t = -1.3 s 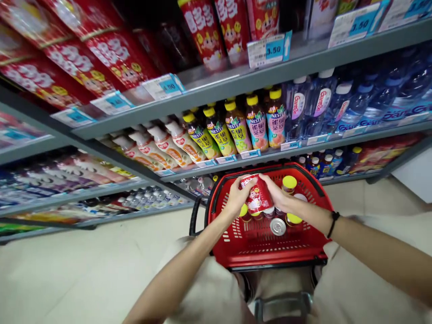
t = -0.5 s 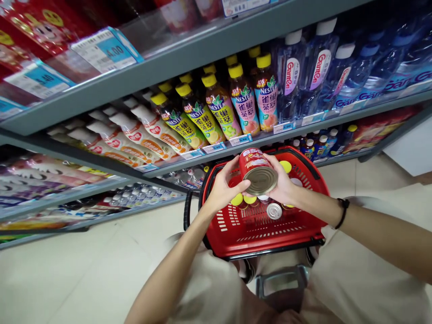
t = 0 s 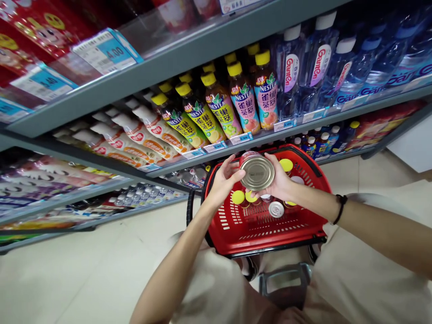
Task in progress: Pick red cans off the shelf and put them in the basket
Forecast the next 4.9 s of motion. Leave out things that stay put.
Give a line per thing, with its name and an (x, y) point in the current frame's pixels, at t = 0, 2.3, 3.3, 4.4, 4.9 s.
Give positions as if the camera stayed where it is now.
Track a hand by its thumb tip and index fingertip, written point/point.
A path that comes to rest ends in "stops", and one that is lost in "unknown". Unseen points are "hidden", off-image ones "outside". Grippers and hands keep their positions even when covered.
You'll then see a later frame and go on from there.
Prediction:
red can with pull-tab lid: (257, 171) (246, 170) (244, 178) (247, 172) (261, 187)
left hand: (245, 170)/(237, 156) (246, 172)/(234, 163) (229, 162)/(244, 166) (228, 162)/(240, 165) (255, 188)/(255, 177)

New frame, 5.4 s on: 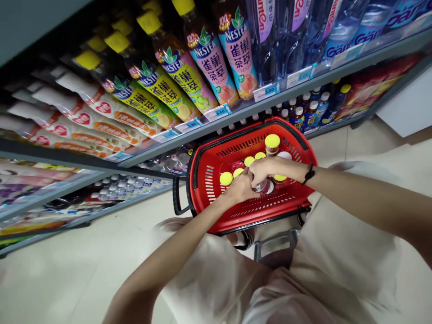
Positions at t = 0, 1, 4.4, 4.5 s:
red can with pull-tab lid: (260, 183) (271, 182) (259, 190) (259, 190)
left hand: (261, 194)/(258, 176) (272, 193)/(266, 183) unknown
right hand: (252, 185)/(253, 179) (257, 163)/(254, 162) (259, 161)/(260, 164) (257, 163)/(259, 166)

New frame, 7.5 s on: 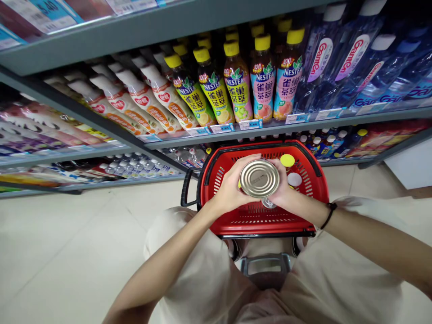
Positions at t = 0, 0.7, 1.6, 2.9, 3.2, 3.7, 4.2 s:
red can with pull-tab lid: (260, 178) (236, 155) (254, 164) (256, 163) (250, 165) (250, 174) (257, 186)
left hand: (269, 204)/(261, 159) (225, 151)/(225, 151) (239, 160)/(258, 177) (251, 179)/(241, 156) (240, 169)/(238, 147) (266, 202)/(257, 173) unknown
right hand: (267, 158)/(264, 165) (255, 155)/(252, 155) (261, 138)/(274, 156) (264, 144)/(256, 141) (249, 183)/(252, 143) (247, 189)/(245, 148) (255, 160)/(265, 180)

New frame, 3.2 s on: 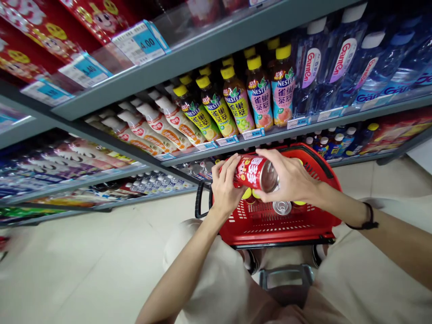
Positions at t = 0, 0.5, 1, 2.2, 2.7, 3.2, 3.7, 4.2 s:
red can with pull-tab lid: (255, 173) (257, 181) (264, 193) (265, 212) stops
red can with pull-tab lid: (103, 17) (103, 17) (103, 17) (103, 17) (103, 17) (103, 17) outside outside
left hand: (247, 177)/(242, 157) (275, 208)/(265, 179) unknown
right hand: (256, 190)/(255, 151) (255, 197)/(249, 157) (259, 168)/(272, 186) (279, 187)/(281, 186) (282, 189)/(280, 187) (281, 187)/(284, 183) (280, 190)/(281, 184) (280, 192)/(279, 188)

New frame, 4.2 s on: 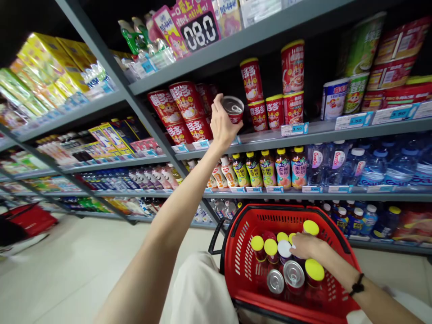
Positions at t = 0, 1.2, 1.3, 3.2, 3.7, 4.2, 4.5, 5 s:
red can with pull-tab lid: (232, 112) (258, 214) (260, 216) (263, 218) (278, 242) (271, 231) (259, 224) (259, 225)
left hand: (241, 121)/(222, 97) (254, 205)/(254, 206) (252, 203)/(257, 210) (257, 208)/(252, 198) (279, 270)/(273, 223) (280, 242)/(269, 208) (257, 206)/(258, 213) (255, 213)/(257, 216)
right hand: (292, 250)/(293, 247) (270, 221)/(267, 216) (269, 221)/(268, 215) (275, 211)/(265, 215) (282, 219)/(274, 220) unknown

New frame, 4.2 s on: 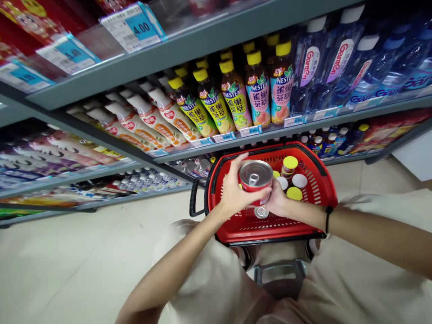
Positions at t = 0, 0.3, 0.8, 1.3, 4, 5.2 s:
red can with pull-tab lid: (256, 182) (239, 176) (240, 178) (252, 201) (259, 212) (259, 212)
left hand: (268, 191)/(249, 155) (232, 157)/(235, 163) (231, 165)/(234, 167) (250, 207)/(246, 190) outside (207, 145)/(185, 136)

